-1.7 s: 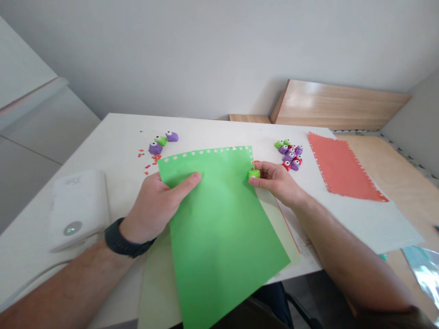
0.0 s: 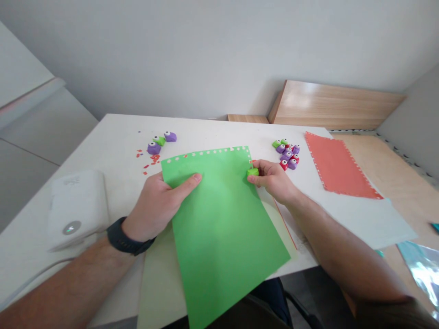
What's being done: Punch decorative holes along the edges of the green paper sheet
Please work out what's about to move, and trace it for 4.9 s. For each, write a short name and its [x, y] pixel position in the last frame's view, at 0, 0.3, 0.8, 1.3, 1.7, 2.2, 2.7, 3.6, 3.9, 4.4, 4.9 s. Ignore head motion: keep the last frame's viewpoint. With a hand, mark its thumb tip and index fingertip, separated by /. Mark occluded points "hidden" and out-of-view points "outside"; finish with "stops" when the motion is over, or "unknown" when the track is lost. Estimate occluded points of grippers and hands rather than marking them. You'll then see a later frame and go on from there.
green monster-shaped hole punch: [252, 173] [252, 173] [251, 172] [255, 170] [261, 164] [265, 159] [265, 158] [267, 163] [268, 168] stops
right hand: [245, 179]/[247, 173] [244, 180]/[247, 174] [243, 179]/[247, 173] [249, 175]/[249, 168] [256, 167]/[255, 162] [265, 156]/[262, 160] [268, 149]/[265, 160] [268, 159]/[264, 162] [265, 158]/[261, 167] [261, 169]/[266, 163] [260, 169]/[264, 164]

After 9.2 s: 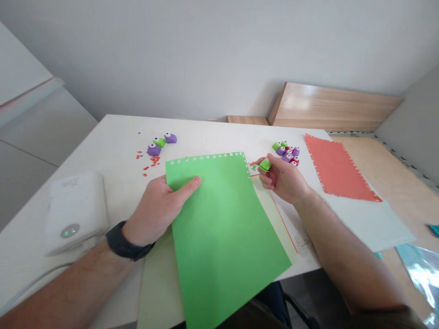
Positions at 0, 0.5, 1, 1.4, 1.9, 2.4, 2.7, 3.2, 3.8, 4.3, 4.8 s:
green paper sheet: [221, 228] [221, 228] [221, 228] [221, 229] [221, 228] [221, 231] [221, 231] [221, 232] [223, 235] [221, 244] [218, 259]
green monster-shaped hole punch: [265, 165] [264, 170] [268, 167] [268, 166] [270, 166] [298, 153] [303, 152] [294, 167] hidden hidden hidden
left hand: [205, 180]/[202, 176] [205, 179]/[202, 175] [204, 181]/[201, 175] [203, 179]/[202, 176] [204, 178]/[200, 176] [203, 180]/[202, 175] [203, 179]/[203, 174] [203, 179]/[202, 175] [203, 179]/[203, 176] [199, 183]/[204, 179] [198, 187]/[203, 190]
right hand: [267, 157]/[261, 165] [262, 160]/[261, 167] [265, 160]/[270, 166] [265, 161]/[270, 167] [267, 159]/[272, 166] [293, 146]/[299, 150] [293, 155]/[303, 150] [288, 172]/[295, 168] [284, 169]/[297, 168] [262, 153]/[270, 152] [169, 141]/[171, 130]

